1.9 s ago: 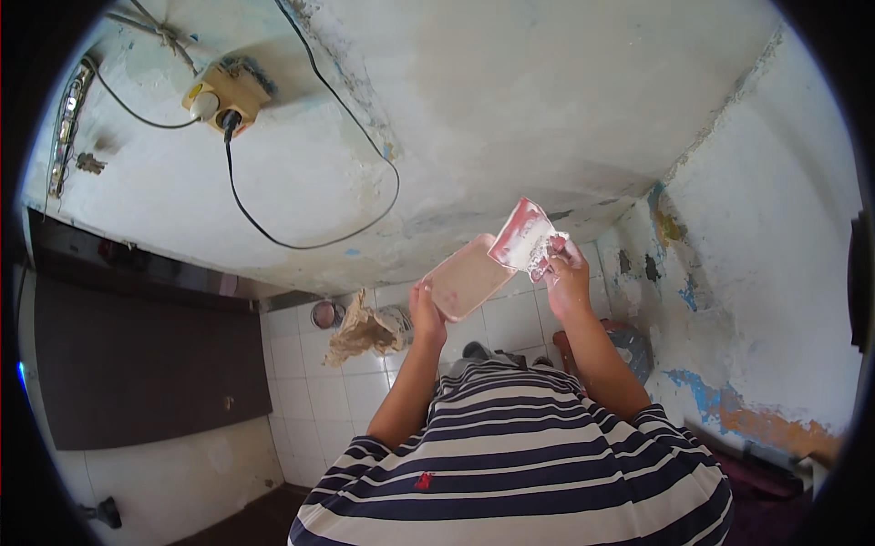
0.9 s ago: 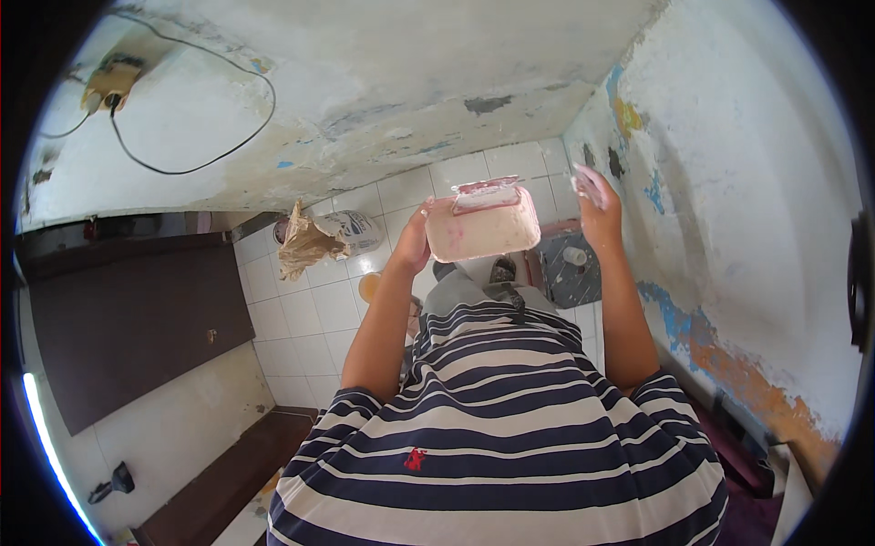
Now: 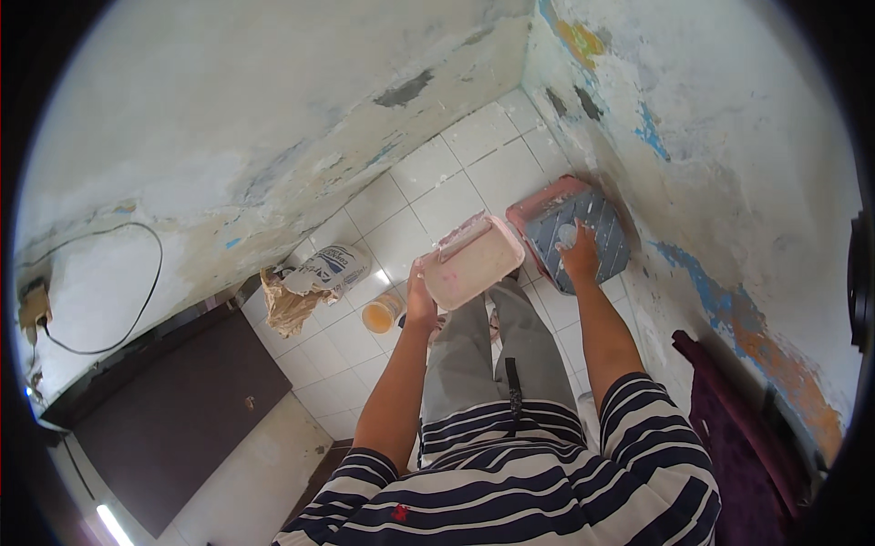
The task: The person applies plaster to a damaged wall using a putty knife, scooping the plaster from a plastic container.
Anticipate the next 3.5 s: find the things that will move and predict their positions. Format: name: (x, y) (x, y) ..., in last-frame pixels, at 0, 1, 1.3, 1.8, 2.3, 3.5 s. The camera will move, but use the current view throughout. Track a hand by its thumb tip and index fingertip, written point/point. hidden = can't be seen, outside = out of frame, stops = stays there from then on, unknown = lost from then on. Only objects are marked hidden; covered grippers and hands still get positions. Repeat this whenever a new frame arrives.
pink plastic plaster container: (472, 263) (442, 211) (417, 187) (391, 196) (398, 201) (447, 195)
red putty knife: (462, 236) (428, 184) (392, 165) (369, 175) (375, 180) (424, 172)
small clear bottle with yellow neck: (567, 236) (517, 194) (454, 199) (406, 203) (408, 205) (480, 216)
left hand: (417, 261)/(439, 252) (382, 220)/(404, 206) (358, 212)/(380, 195) (345, 225)/(365, 203) (352, 229)/(371, 207) (394, 219)/(412, 202)
right hand: (559, 249)/(579, 220) (507, 207)/(525, 162) (464, 216)/(461, 173) (429, 215)/(418, 173) (430, 217)/(420, 176) (484, 233)/(490, 197)

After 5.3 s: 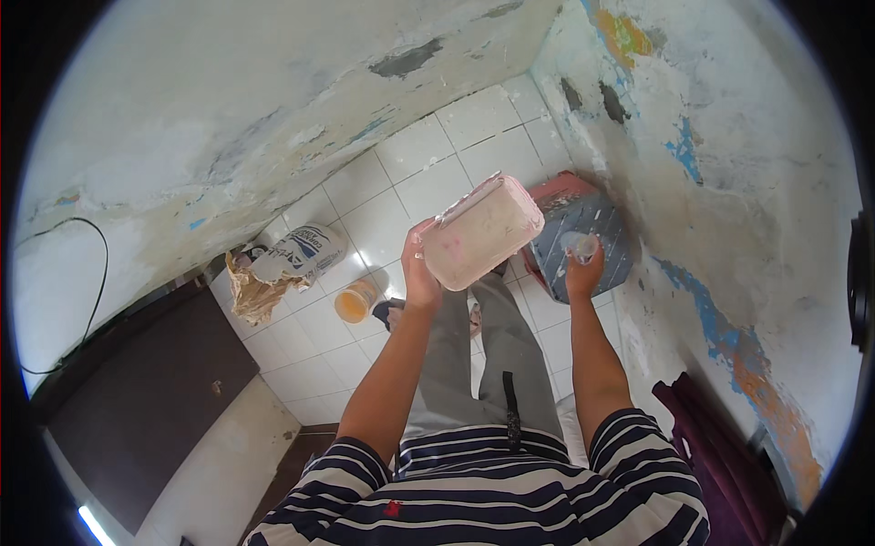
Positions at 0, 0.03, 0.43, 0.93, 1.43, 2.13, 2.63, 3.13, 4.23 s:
pink plastic plaster container: (481, 232) (479, 233) (488, 239) (491, 235) (453, 309) (368, 350) (323, 377) (256, 367) (180, 366)
red putty knife: (469, 202) (467, 203) (477, 206) (480, 199) (442, 259) (338, 376) (299, 410) (250, 393) (176, 369)
left hand: (413, 235)/(434, 221) (413, 235)/(434, 222) (422, 238)/(443, 226) (422, 235)/(446, 222) (368, 302)/(401, 279) (287, 352)/(321, 333) (250, 363)/(277, 346) (204, 357)/(229, 347) (196, 399)/(186, 361)
right hand: (566, 251)/(589, 235) (567, 249)/(591, 235) (557, 253)/(587, 242) (567, 273)/(611, 262) (490, 287)/(479, 222) (394, 379)/(343, 376) (332, 417)/(294, 410) (272, 404)/(238, 384) (165, 377)/(150, 343)

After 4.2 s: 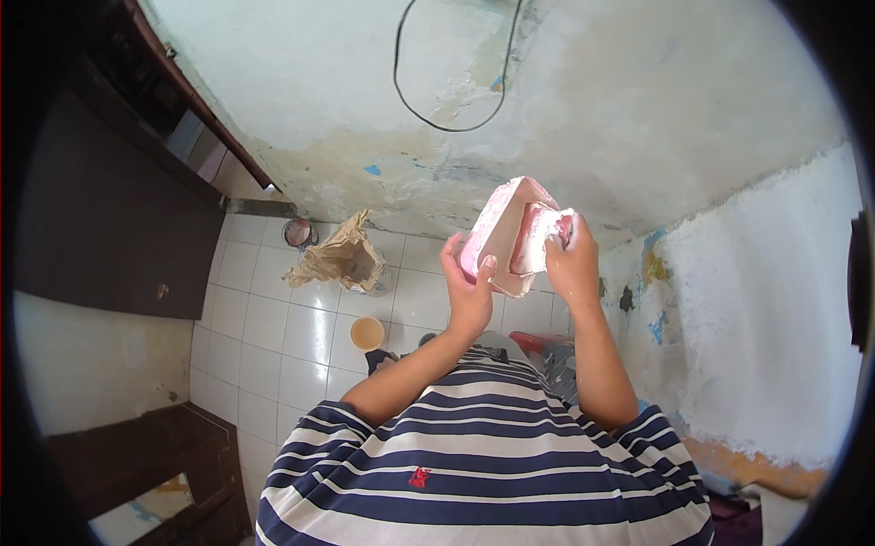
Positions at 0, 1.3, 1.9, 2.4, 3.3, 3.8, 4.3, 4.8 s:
pink plastic plaster container: (509, 235) (508, 235) (519, 230) (560, 210) (589, 192) (584, 181) (586, 170) (611, 173)
red putty knife: (539, 236) (535, 231) (544, 202) (589, 181) (619, 184) (612, 184) (596, 174) (628, 169)
left hand: (490, 257)/(458, 234) (493, 263)/(476, 237) (507, 252)/(495, 229) (549, 220)/(536, 203) (571, 197)/(562, 185) (563, 190)/(556, 170) (561, 177)/(558, 160) (591, 176)/(584, 164)
right hand: (558, 234)/(564, 219) (539, 230)/(547, 205) (549, 206)/(559, 179) (590, 188)/(598, 168) (622, 187)/(629, 177) (610, 183)/(625, 182) (597, 174)/(613, 171) (633, 171)/(644, 162)

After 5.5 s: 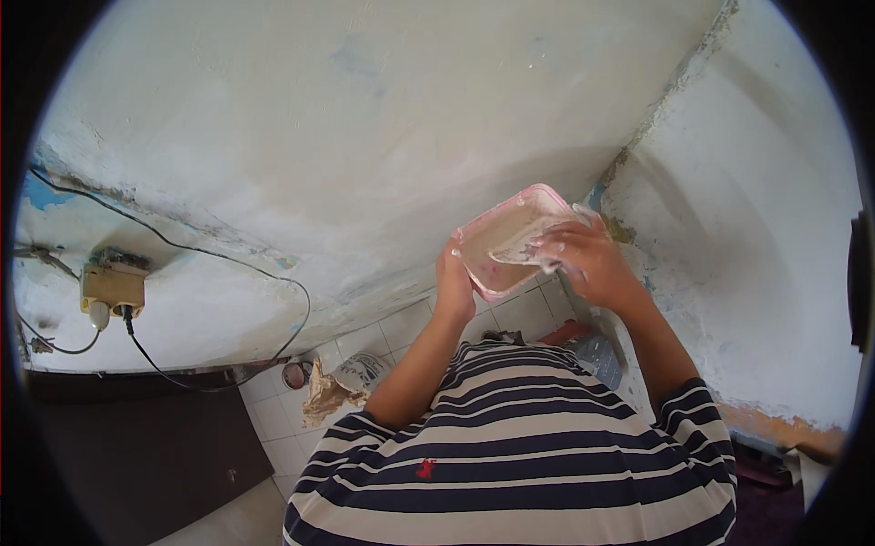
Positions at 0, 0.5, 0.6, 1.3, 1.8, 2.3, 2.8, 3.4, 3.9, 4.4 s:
pink plastic plaster container: (511, 240) (524, 234) (527, 237) (506, 249) (488, 244) (491, 241) (499, 241) (488, 241) (508, 241) (503, 251)
red putty knife: (536, 242) (554, 257) (559, 262) (544, 268) (518, 260) (537, 258) (581, 215) (554, 259) (589, 191) (555, 227)
left hand: (450, 233)/(476, 230) (456, 217)/(482, 220) (461, 219)/(486, 223) (441, 238)/(465, 240) (424, 249)/(449, 249) (430, 249)/(453, 247) (442, 251)/(463, 252) (434, 258)/(452, 252) (463, 255)/(470, 250) (474, 267)/(470, 252)
right hand: (563, 258)/(542, 249) (572, 283)/(554, 272) (574, 287)/(559, 274) (569, 286)/(553, 280) (549, 267)/(530, 265) (566, 272)/(550, 272) (598, 233)/(594, 222) (572, 261)/(571, 247) (605, 202)/(611, 186) (571, 225)/(579, 212)

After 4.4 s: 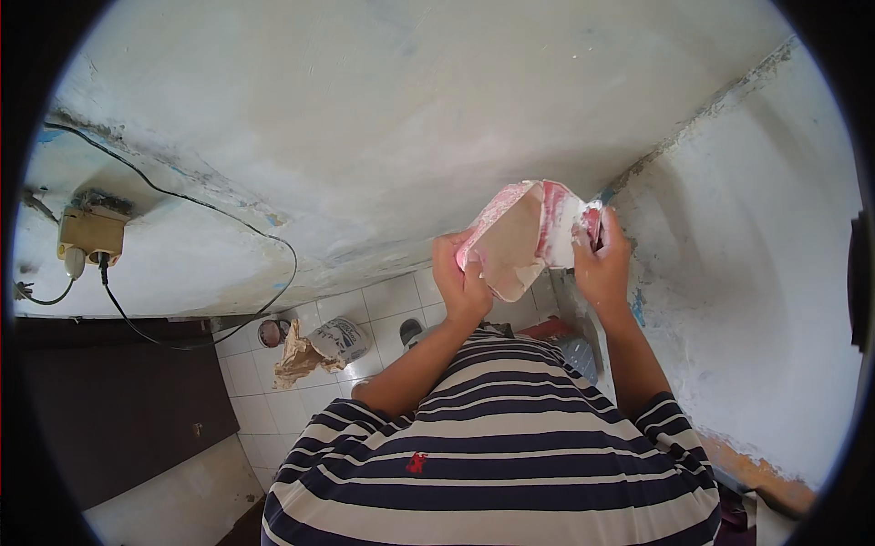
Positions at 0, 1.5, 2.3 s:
pink plastic plaster container: (506, 240) (513, 241) (501, 217)
red putty knife: (565, 225) (535, 245) (524, 218)
left hand: (473, 252)/(472, 235) (466, 229)/(476, 221) (489, 233)/(454, 213)
right hand: (581, 227)/(591, 215) (553, 251)/(543, 240) (533, 235)/(545, 224)

